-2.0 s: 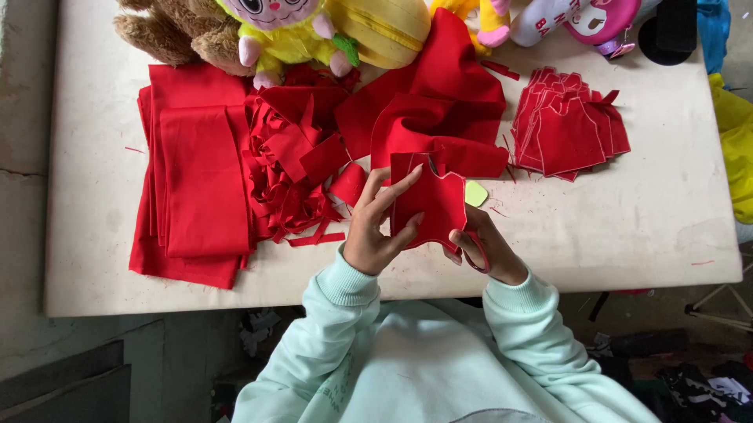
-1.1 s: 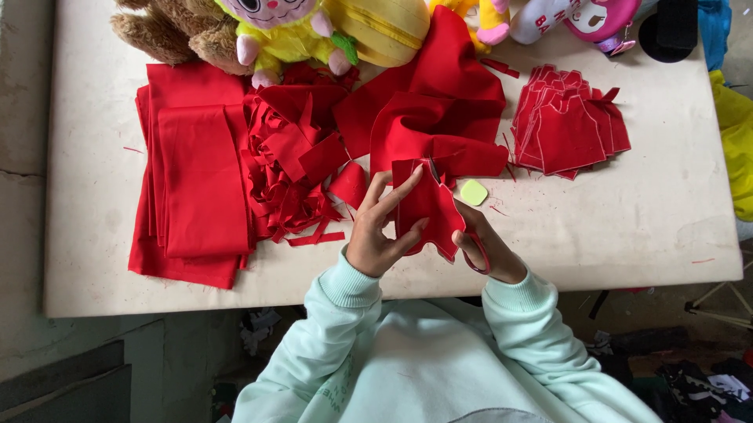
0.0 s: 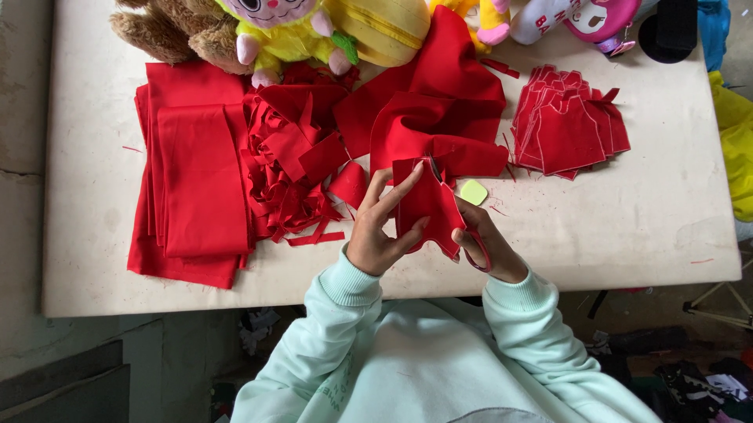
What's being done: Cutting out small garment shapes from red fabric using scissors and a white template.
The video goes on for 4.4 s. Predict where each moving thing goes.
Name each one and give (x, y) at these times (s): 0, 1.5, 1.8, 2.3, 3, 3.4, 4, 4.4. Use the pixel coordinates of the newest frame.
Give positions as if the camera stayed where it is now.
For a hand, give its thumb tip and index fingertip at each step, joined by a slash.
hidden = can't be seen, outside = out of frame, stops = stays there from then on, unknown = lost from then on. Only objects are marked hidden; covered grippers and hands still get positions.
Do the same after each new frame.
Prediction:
red-handled scissors: (460, 223) (459, 217) (459, 217) (486, 176) (502, 158) (499, 164) (458, 210) (458, 211)
small red fabric piece with white outline: (426, 208) (427, 208) (427, 207) (422, 206) (421, 187) (416, 185) (400, 190) (399, 187)
left hand: (425, 221)/(419, 170) (425, 223)/(421, 172) (420, 220)/(419, 170) (408, 213)/(413, 172) (408, 205)/(395, 150) (417, 204)/(415, 178) (401, 199)/(395, 173) (398, 200)/(393, 172)
right hand: (452, 232)/(429, 212) (450, 226)/(426, 202) (454, 231)/(434, 224) (474, 199)/(461, 194) (450, 176)/(469, 166) (451, 169)/(471, 164) (471, 224)/(426, 188) (466, 230)/(429, 218)

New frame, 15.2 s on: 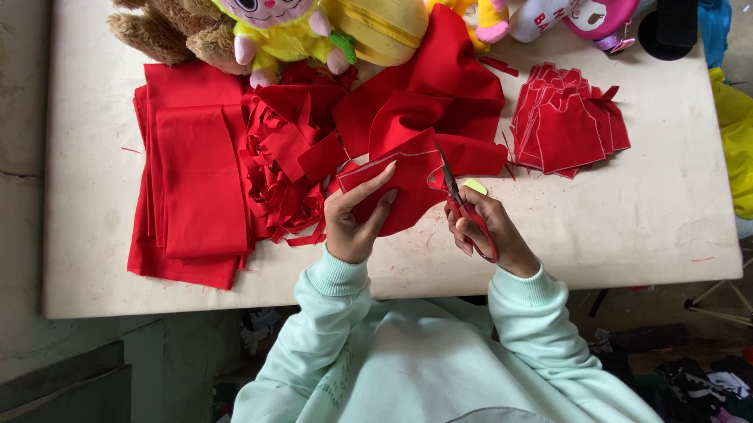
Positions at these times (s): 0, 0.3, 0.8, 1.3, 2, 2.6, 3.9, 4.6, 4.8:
red-handled scissors: (458, 202) (459, 201) (458, 201) (459, 201) (465, 186) (504, 159) (477, 187) (450, 218) (453, 214)
small red fabric piece with white outline: (397, 182) (398, 183) (400, 188) (397, 186) (410, 228) (425, 166) (386, 155) stops
left hand: (393, 196)/(391, 169) (394, 197)/(390, 170) (397, 200)/(395, 173) (393, 197)/(391, 170) (419, 223)/(421, 163) (400, 192)/(365, 132) (403, 168)/(401, 146) (413, 172)/(391, 142) (416, 179)/(397, 150)
right hand: (456, 225)/(454, 221) (466, 223)/(445, 218) (463, 221)/(449, 218) (460, 222)/(457, 221) (435, 225)/(445, 196) (454, 173)/(477, 158) (447, 215)/(455, 191) (462, 248)/(436, 241) (457, 245)/(436, 234)

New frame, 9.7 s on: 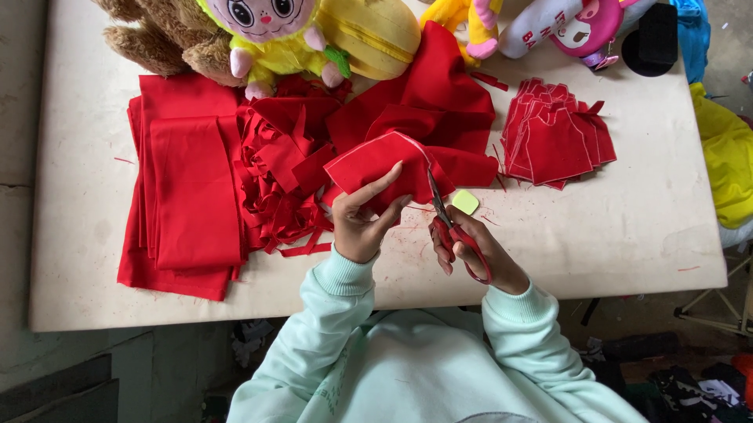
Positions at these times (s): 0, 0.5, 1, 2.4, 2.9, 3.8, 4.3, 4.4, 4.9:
small red fabric piece with white outline: (382, 169) (379, 168) (377, 168) (387, 179) (388, 177) (390, 177) (393, 180) (393, 181) (396, 176)
right hand: (454, 250)/(434, 239) (451, 249)/(435, 237) (445, 246)/(434, 235) (454, 243)/(422, 230) (448, 237)/(420, 225) (453, 235)/(418, 219) (450, 233)/(424, 225) (449, 232)/(424, 225) (458, 231)/(422, 209)

